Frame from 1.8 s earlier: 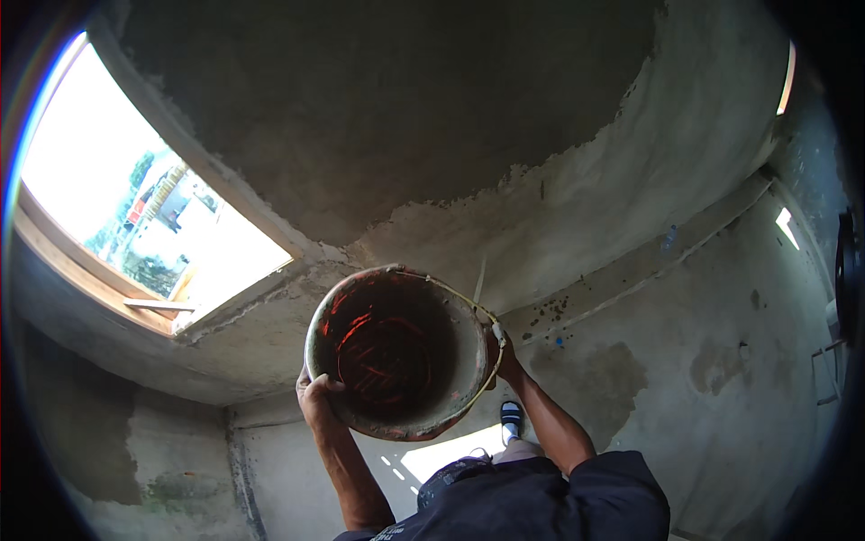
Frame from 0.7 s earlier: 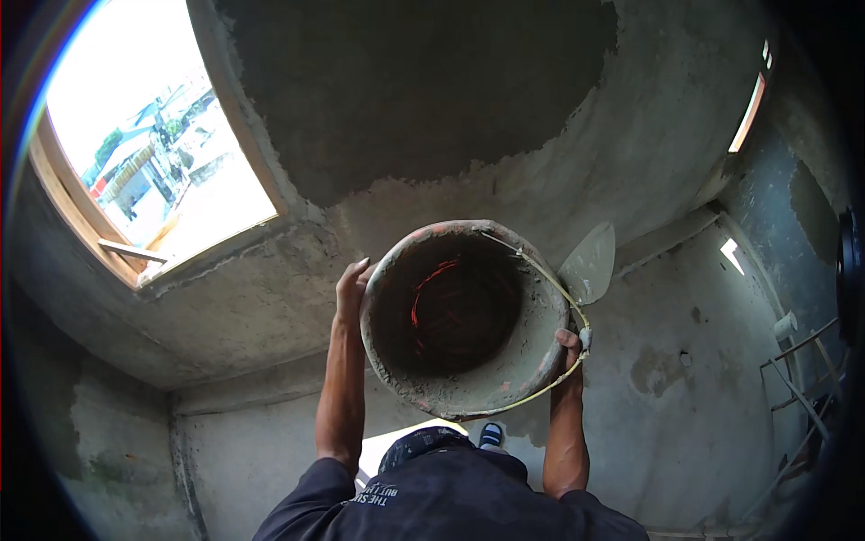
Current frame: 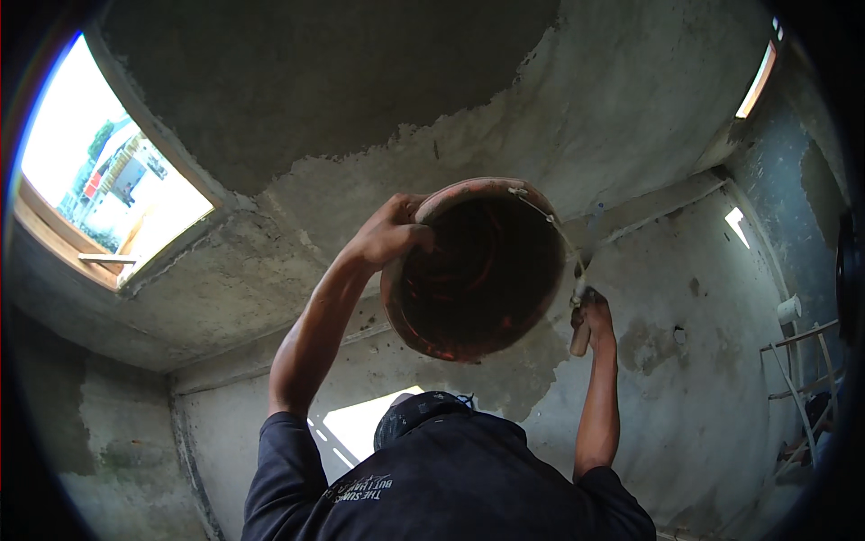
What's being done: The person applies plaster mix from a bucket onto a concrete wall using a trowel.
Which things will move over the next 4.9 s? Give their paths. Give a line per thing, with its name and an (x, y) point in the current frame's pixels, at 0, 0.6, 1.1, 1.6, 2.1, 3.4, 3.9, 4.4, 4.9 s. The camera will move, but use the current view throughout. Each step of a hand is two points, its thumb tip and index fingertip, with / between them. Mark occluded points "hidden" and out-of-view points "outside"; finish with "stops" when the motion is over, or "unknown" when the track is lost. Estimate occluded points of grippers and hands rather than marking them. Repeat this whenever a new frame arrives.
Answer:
orange plaster bucket: (473, 270) (442, 196) (419, 160) (421, 152) (424, 158) (437, 118) (471, 132) (507, 134) (515, 156)
wooden-handled trowel: (585, 268) (532, 223) (446, 128) (450, 147) (439, 184) (477, 139) (567, 119) (623, 97) (613, 61)
left hand: (428, 245)/(458, 213) (405, 165)/(415, 152) (400, 106)/(411, 90) (401, 97)/(419, 89) (423, 103)/(440, 93) (394, 69)/(395, 60) (416, 93)/(413, 85) (453, 113)/(452, 98) (467, 150)/(455, 122)
right hand: (579, 296)/(578, 296) (588, 257)/(586, 229) (481, 121)/(479, 121) (478, 143)/(485, 150) (475, 180)/(479, 165) (508, 165)/(500, 176) (576, 175)/(561, 164) (619, 135)/(609, 130) (618, 89)/(604, 88)

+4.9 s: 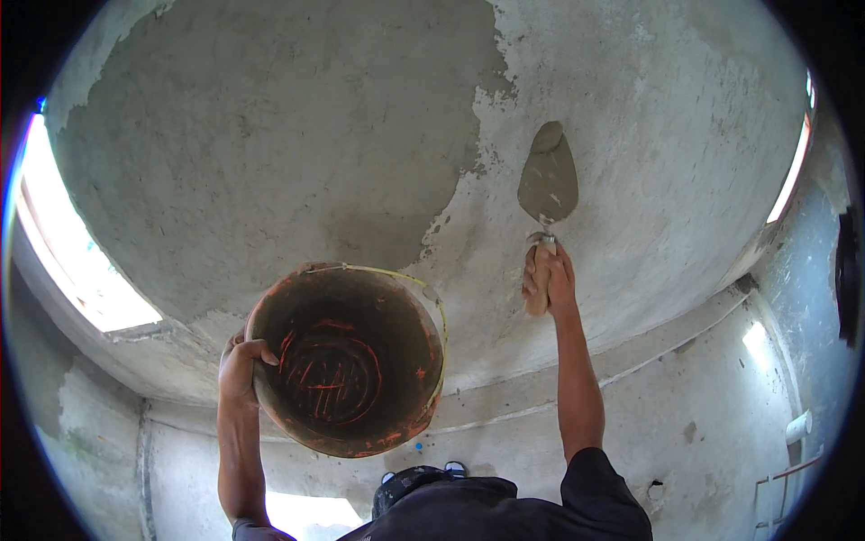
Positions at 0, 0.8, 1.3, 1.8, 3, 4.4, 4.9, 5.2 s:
orange plaster bucket: (346, 360) (341, 373) (345, 372) (350, 375) (350, 377) (354, 381) (356, 384) (352, 390)
wooden-handled trowel: (547, 197) (475, 208) (510, 191) (505, 222) (483, 209) (477, 197) (499, 114) (471, 204)
left hand: (266, 360)/(279, 319) (269, 374)/(277, 346) (274, 375)/(284, 347) (273, 380)/(282, 344) (279, 380)/(289, 348) (282, 384)/(291, 355) (287, 385)/(295, 358) (284, 392)/(290, 365)
right hand: (548, 245)/(532, 243) (509, 243)/(513, 225) (525, 235)/(535, 216) (523, 255)/(518, 255) (512, 242)/(522, 229) (513, 226)/(526, 219) (523, 157)/(538, 155) (511, 219)/(523, 207)

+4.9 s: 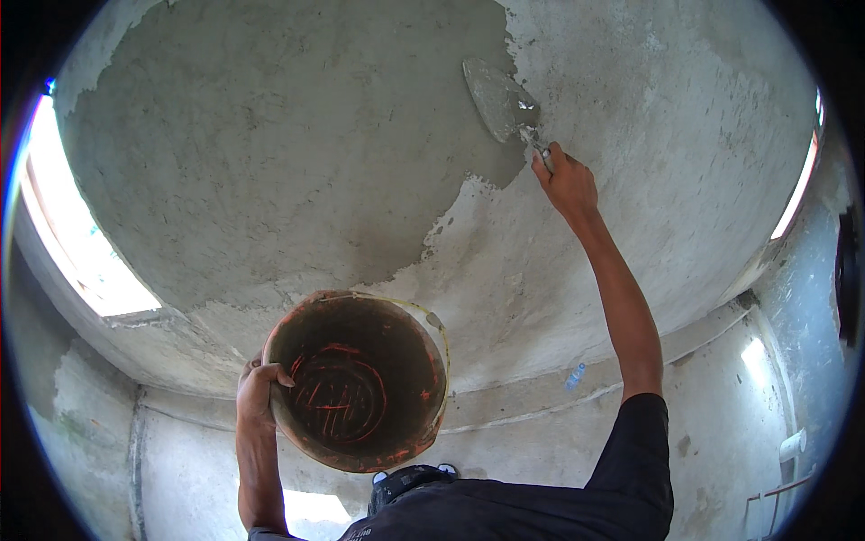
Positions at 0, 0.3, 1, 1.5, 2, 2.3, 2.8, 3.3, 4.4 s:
orange plaster bucket: (355, 381) (351, 387) (342, 391) stops
wooden-handled trowel: (514, 115) (480, 205) (475, 225) (472, 222) (515, 178) (476, 260) (461, 260) (530, 87) (472, 179)
left hand: (285, 379)/(294, 351) (281, 385)/(289, 358) (270, 393)/(277, 369) (271, 396)/(279, 370) (271, 396)/(279, 368) (272, 393)/(278, 363) (274, 389)/(282, 358) (273, 386)/(279, 359) (279, 395)/(284, 371)
right hand: (535, 160)/(551, 159) (520, 222)/(533, 210) (507, 258)/(514, 241) (502, 252)/(513, 238) (536, 217)/(550, 208) (501, 286)/(514, 275) (490, 281)/(502, 272) (553, 126)/(567, 129) (504, 212)/(517, 202)

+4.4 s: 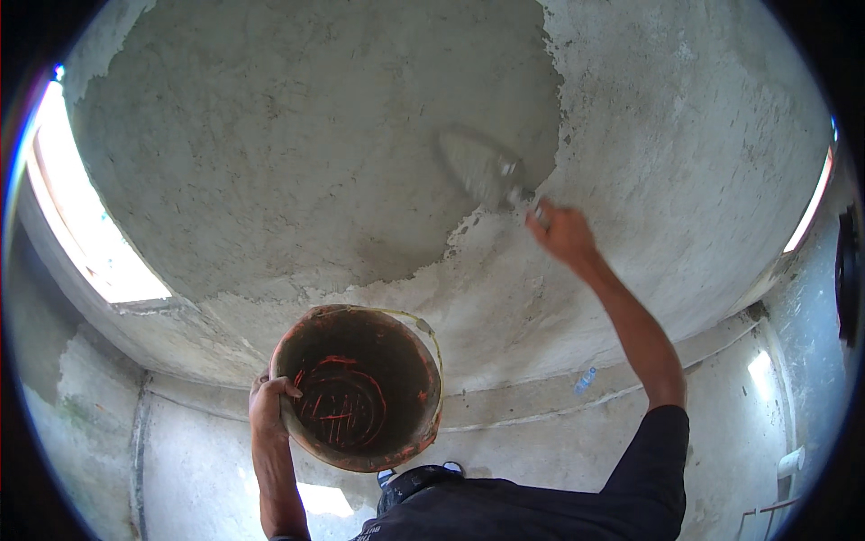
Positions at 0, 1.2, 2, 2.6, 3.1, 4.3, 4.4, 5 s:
orange plaster bucket: (355, 388) (354, 383) (360, 374) (364, 353) (364, 333) (317, 366) (318, 363) (353, 350)
wooden-handled trowel: (496, 179) (515, 246) (546, 139) (482, 311) (496, 296) (366, 405) (363, 403) (388, 343)
left hand: (290, 391)/(296, 367) (288, 383)/(294, 356) (290, 375)/(298, 349) (294, 365)/(297, 332) (288, 364)/(290, 323) (292, 417)/(281, 385) (292, 417)/(281, 386) (313, 404)/(305, 380)
right hand: (528, 214)/(540, 204) (542, 273)/(553, 259) (565, 184)/(578, 179) (482, 344)/(480, 362) (464, 360)/(458, 336) (377, 402)/(369, 411) (376, 400)/(368, 408) (408, 345)/(404, 355)

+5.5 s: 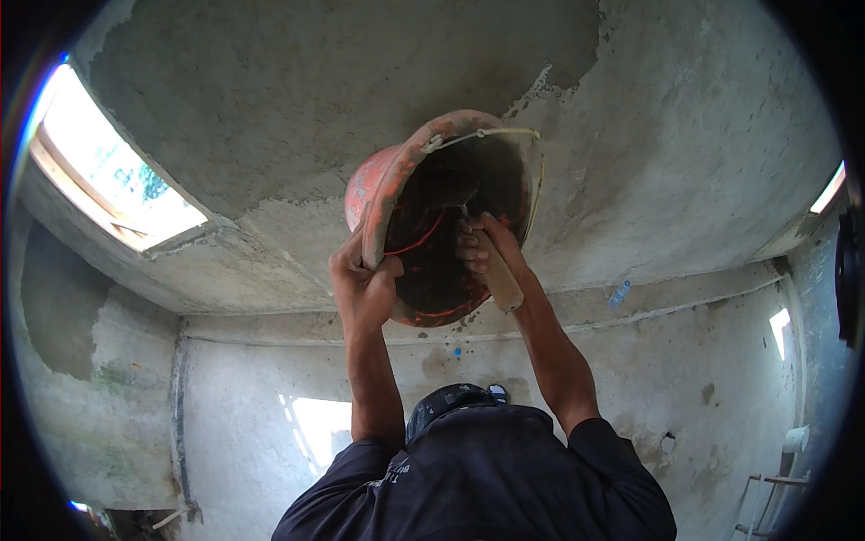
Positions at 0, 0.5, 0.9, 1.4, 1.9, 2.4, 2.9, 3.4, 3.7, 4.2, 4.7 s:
orange plaster bucket: (441, 215) (434, 217) (422, 219) (414, 231) (399, 211) (425, 230) (436, 246) (445, 236) (444, 233) (445, 240) (452, 247)
wooden-handled trowel: (462, 207) (465, 199) (454, 191) (428, 213) (495, 222) (525, 190) (587, 149) (577, 135) (559, 115) (559, 116) (539, 144)
left hand: (392, 266)/(390, 233) (375, 231)/(388, 194) (375, 198)/(400, 162) (372, 184)/(395, 154) (335, 182)/(346, 152) (363, 210)/(369, 193) (376, 227)/(383, 199) (379, 234)/(378, 211) (376, 243)/(376, 214) (377, 252)/(377, 220) (387, 257)/(386, 227)
right hand: (475, 219)/(471, 231) (480, 215)/(483, 227) (473, 216)/(476, 226) (455, 231)/(457, 239) (537, 263)/(520, 262) (532, 231)/(520, 207) (601, 204)/(583, 198) (587, 175)/(589, 176) (575, 152)/(585, 148) (574, 156)/(583, 148) (567, 173)/(574, 161)

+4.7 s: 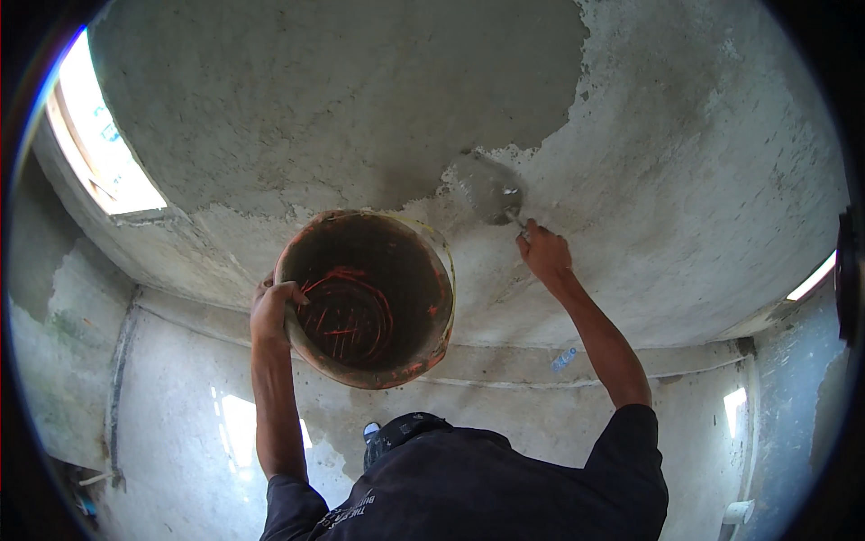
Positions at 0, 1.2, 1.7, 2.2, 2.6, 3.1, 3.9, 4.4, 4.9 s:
orange plaster bucket: (365, 299) (352, 291) (341, 272) (298, 262) (253, 269) (246, 281) (245, 286) (248, 294) (246, 301)
wooden-handled trowel: (497, 199) (491, 191) (476, 224) (503, 184) (419, 275) (290, 304) (269, 314) (262, 317) (262, 330)
left hand: (296, 297)/(304, 265) (287, 295)/(293, 262) (269, 286)/(271, 259) (231, 288)/(231, 252) (207, 292)/(208, 254) (209, 312)/(209, 286) (199, 312)/(205, 278) stops
right hand: (520, 236)/(532, 224) (514, 229)/(527, 217) (505, 251)/(512, 234) (509, 216)/(522, 206) (430, 297)/(431, 293) (295, 297)/(288, 301) (272, 313)/(261, 309) (264, 316)/(252, 312) (259, 325)/(248, 320)

